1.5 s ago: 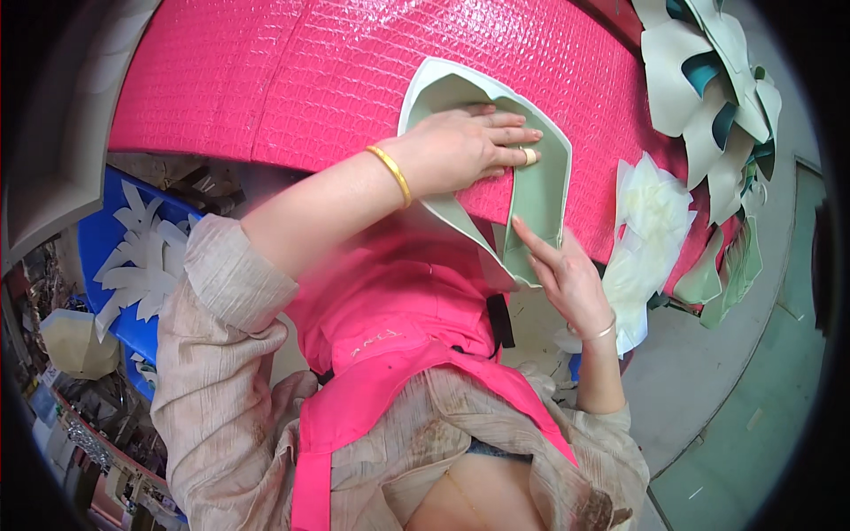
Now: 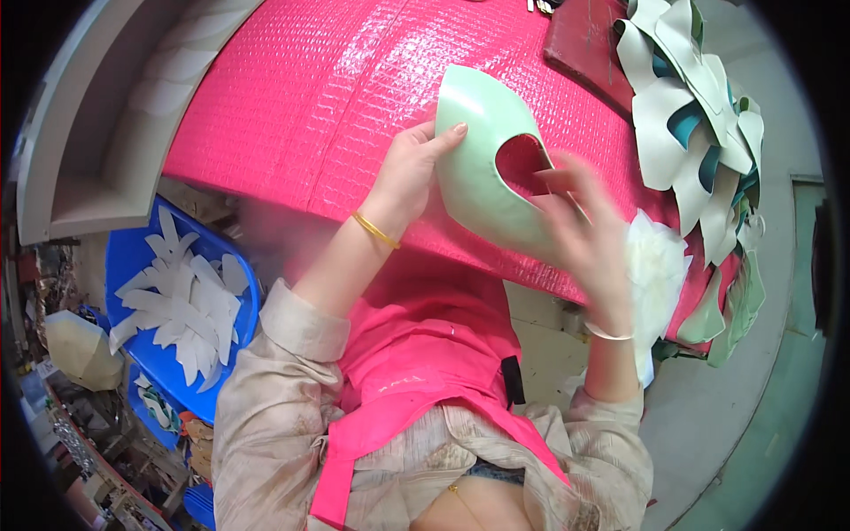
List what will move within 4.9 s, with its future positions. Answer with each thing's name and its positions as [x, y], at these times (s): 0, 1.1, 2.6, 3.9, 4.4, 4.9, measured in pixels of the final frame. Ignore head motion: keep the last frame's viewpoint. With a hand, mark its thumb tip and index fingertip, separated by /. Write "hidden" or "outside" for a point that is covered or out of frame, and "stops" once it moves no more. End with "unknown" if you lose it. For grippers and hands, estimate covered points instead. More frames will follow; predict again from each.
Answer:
mint green shoe upper: [489, 159] [531, 174] [718, 308] hidden [710, 318] [710, 318]
shoe upper with white and teal lining: hidden hidden hidden [776, 109] [456, 144] [573, 178]
left hand: [462, 122]/[473, 123] [543, 106]/[542, 110] [549, 285]/[552, 278] [688, 64]/[691, 41] [433, 82]/[438, 67] [621, 267]/[634, 250]
right hand: [557, 195]/[574, 169] [569, 266]/[599, 208] [694, 307]/[698, 314] unknown

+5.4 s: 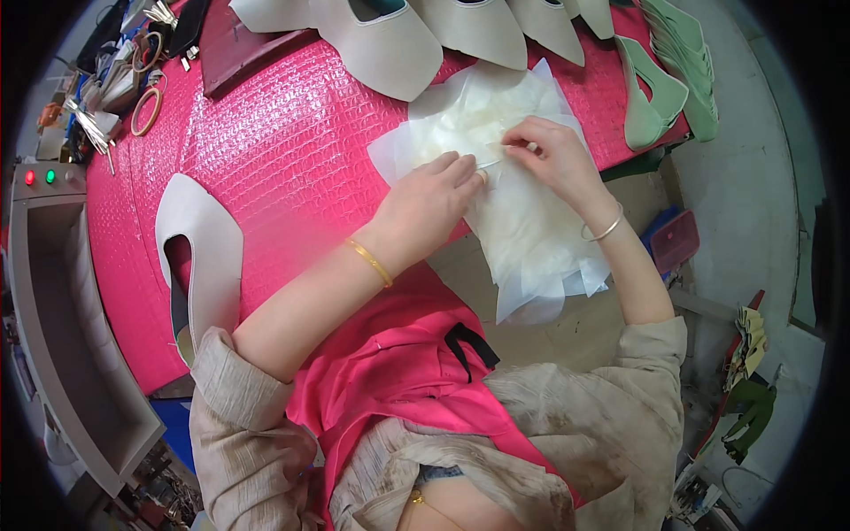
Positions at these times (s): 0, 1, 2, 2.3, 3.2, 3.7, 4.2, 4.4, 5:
shoe upper with white and teal lining: [202, 259] [202, 259] [202, 259] [202, 259] [209, 259] [186, 345] [210, 354] stops
thin translucent toe patch: [511, 153] [525, 153] [606, 186] [753, 270] [293, 359] [240, 347] [208, 329] [209, 327] [214, 314]
left hand: [460, 203]/[476, 177] [508, 195]/[500, 133] [518, 207]/[525, 145] [523, 207]/[515, 144] [176, 229]/[171, 236] [204, 355]/[183, 333] [188, 344]/[203, 352] [191, 344]/[205, 357] [202, 331]/[178, 311]
right hand: [515, 148]/[514, 142] [519, 155]/[512, 137] [657, 209]/[657, 204] [774, 324]/[779, 317] [289, 319]/[270, 324] [214, 329]/[217, 329] [203, 311]/[209, 299] [202, 304]/[211, 293] [207, 305]/[207, 282]

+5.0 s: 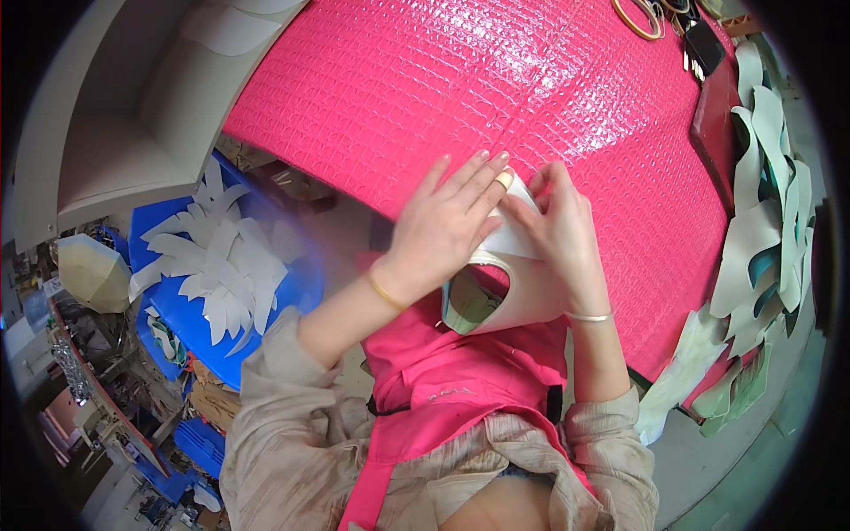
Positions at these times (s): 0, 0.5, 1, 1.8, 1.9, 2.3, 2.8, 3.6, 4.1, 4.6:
shoe upper with white and teal lining: [505, 268] [494, 270] [525, 302] [611, 172] [611, 172] [611, 172] [611, 172] [735, 237] [758, 264] hidden
thin translucent toe patch: [509, 223] [495, 221] [526, 251] [581, 90] [581, 90] [581, 90] [581, 90] hidden hidden hidden
long white heel stiffener: hidden hidden hidden [213, 27] [209, 21] [185, 34] [137, 210] [767, 347] [772, 350] [802, 322]
left hand: [488, 221]/[499, 174] [414, 265]/[442, 258] [490, 248]/[501, 205] [263, 25]/[255, 25] [243, 20]/[240, 22] [159, 13]/[160, 13] unknown
right hand: [513, 207]/[541, 196] [501, 295]/[506, 239] [564, 304]/[582, 264] [653, 150]/[650, 135] [652, 153]/[648, 138] [557, 181]/[547, 149] [308, 312]/[236, 89] [743, 338]/[780, 309] [752, 330]/[795, 288] [707, 333]/[766, 299]

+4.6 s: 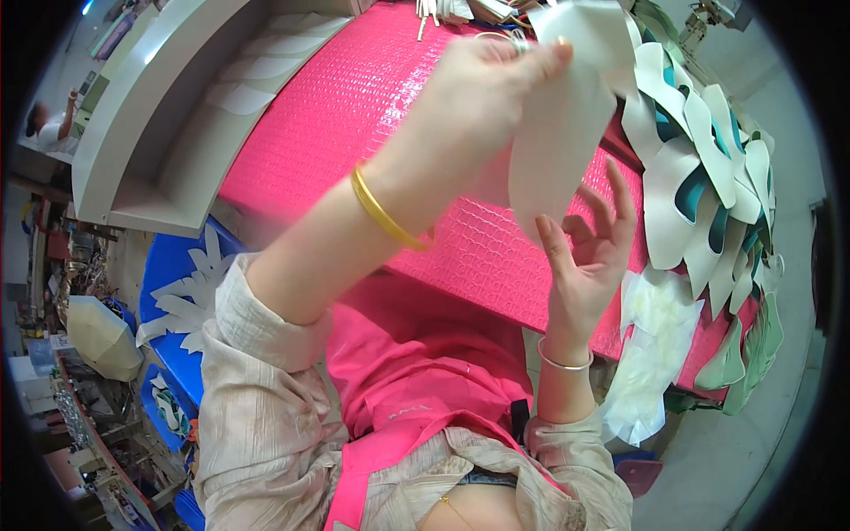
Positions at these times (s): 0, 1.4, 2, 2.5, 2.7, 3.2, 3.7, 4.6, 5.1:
shoe upper with white and teal lining: [505, 53] [501, 123] [487, 151] [484, 168] [479, 171] [484, 170] [511, 162] [532, 168] [551, 198]
thin translucent toe patch: hidden hidden hidden hidden hidden [472, 96] [499, 100] [524, 118] [544, 144]
long white heel stiffener: [568, 106] [531, 172] [511, 255] [499, 204] [492, 215] [485, 226] [515, 206] [559, 231] hidden
left hand: [564, 54]/[569, 97] [507, 202]/[517, 183] [488, 236]/[489, 212] [480, 260]/[481, 232] [467, 245]/[469, 226] [488, 233]/[481, 175] [478, 246]/[474, 236] [384, 40]/[379, 27] [391, 4]/outside
right hand: [541, 216]/[607, 161] [596, 187]/[563, 183] [561, 279]/[569, 269] [524, 145]/[524, 139] [509, 159]/[509, 153] [532, 174]/[520, 172] [578, 123]/[551, 128] [599, 161]/[580, 167] [609, 206]/[592, 206]

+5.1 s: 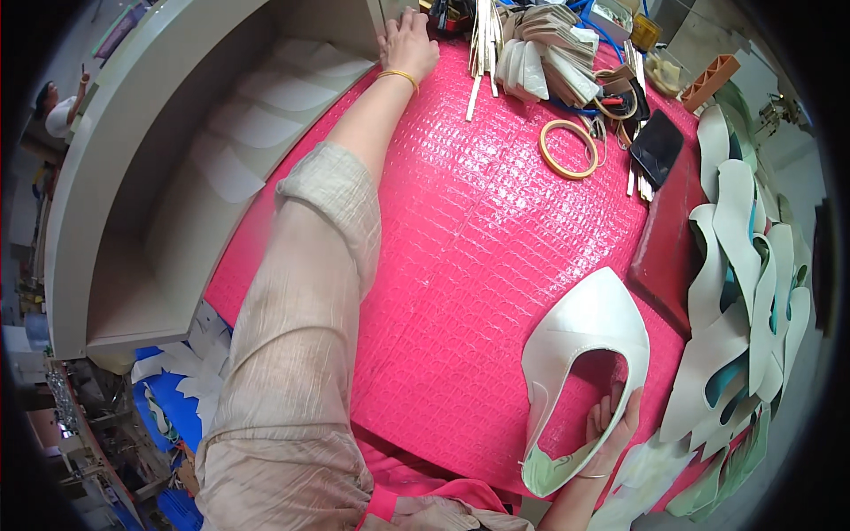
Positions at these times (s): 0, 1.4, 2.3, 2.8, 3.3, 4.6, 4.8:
shoe upper with white and teal lining: [584, 365] [495, 407] [540, 408] [539, 391] [521, 427] [461, 463] [550, 511]
long white heel stiffener: hidden [484, 417] [540, 445] [548, 419] [510, 443] hidden hidden
left hand: [432, 43]/[421, 18] [439, 370]/[481, 366] [523, 490]/[518, 464] [531, 466]/[532, 454] [478, 472]/[504, 443] [302, 437]/[353, 437] outside/[586, 490]
right hand: [641, 387]/[624, 388] [499, 454]/[488, 436] [583, 445]/[552, 446] [616, 419]/[560, 416] [531, 464]/[514, 410] [554, 351]/[550, 344] [580, 493]/[618, 486]

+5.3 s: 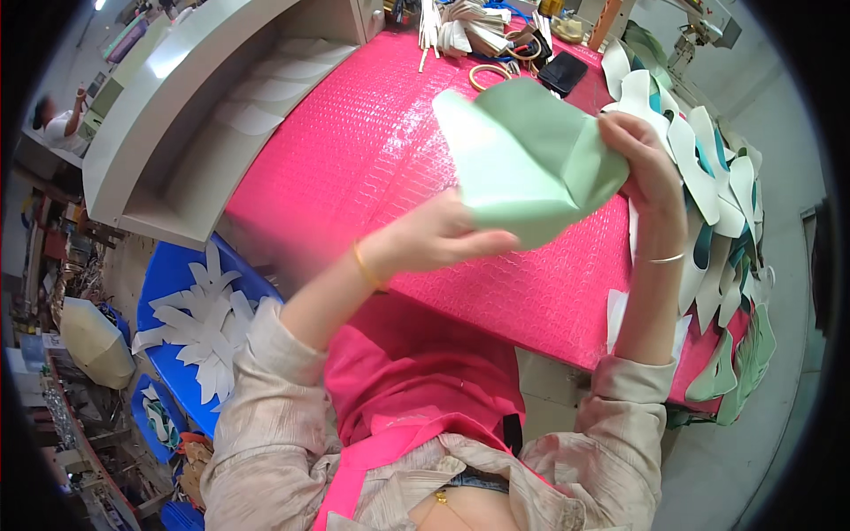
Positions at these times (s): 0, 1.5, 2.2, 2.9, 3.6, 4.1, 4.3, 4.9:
shoe upper with white and teal lining: [529, 162] [481, 228] [501, 165] [452, 215] [447, 220] [448, 220] [449, 219] [557, 213]
left hand: [500, 244]/[517, 225] [486, 271]/[499, 246] [486, 213]/[489, 205] [472, 243]/[456, 238] [477, 276]/[480, 250] [501, 275]/[510, 251] [509, 270]/[518, 250] [522, 272]/[529, 254]
right hand: [593, 121]/[574, 132] [504, 251]/[495, 222] [545, 210]/[535, 196] [500, 241]/[501, 225] [498, 237]/[502, 223] [528, 237]/[522, 225] [528, 236]/[526, 225] [530, 218]/[523, 200]

